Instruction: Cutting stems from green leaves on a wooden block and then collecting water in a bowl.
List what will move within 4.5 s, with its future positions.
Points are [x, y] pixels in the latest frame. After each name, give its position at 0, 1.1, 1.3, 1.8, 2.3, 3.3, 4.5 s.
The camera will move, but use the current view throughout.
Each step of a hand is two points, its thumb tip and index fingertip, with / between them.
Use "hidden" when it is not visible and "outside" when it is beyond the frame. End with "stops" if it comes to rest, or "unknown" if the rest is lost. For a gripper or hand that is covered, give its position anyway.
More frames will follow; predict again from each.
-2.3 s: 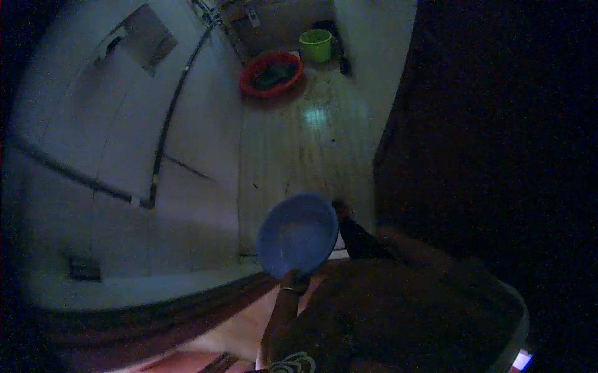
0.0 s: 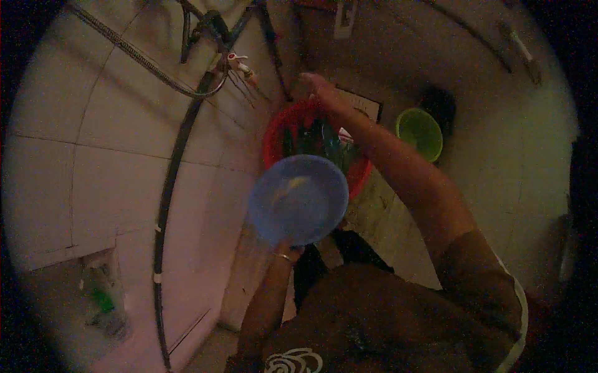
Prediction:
blue plastic basin: [299, 200] [303, 162] [309, 171] [314, 155] [306, 176] [302, 153] [333, 164]
white tap handle with red cap: [235, 59] [246, 88] [240, 92] [258, 103] [238, 107] [114, 189] [114, 189]
left hand: [289, 235]/[291, 234] [290, 200]/[290, 198] [292, 204]/[296, 203] [299, 188]/[297, 191] [288, 192]/[288, 194] [303, 197]/[298, 192] [298, 209]/[300, 208]
right hand: [309, 78]/[302, 87] [260, 76]/[258, 74] [257, 79]/[251, 79] [280, 95]/[269, 88] [248, 128]/[257, 112] [349, 168]/[349, 167] [370, 188]/[371, 188]

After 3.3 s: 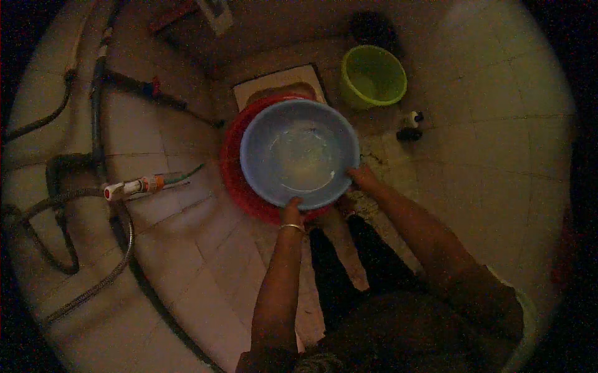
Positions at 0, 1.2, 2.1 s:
blue plastic basin: [300, 154] [331, 165] [326, 165]
left hand: [302, 198]/[297, 193] [297, 211]/[299, 209] [306, 209]/[303, 204]
right hand: [347, 169]/[348, 168] [369, 188]/[369, 189] [368, 185]/[368, 184]

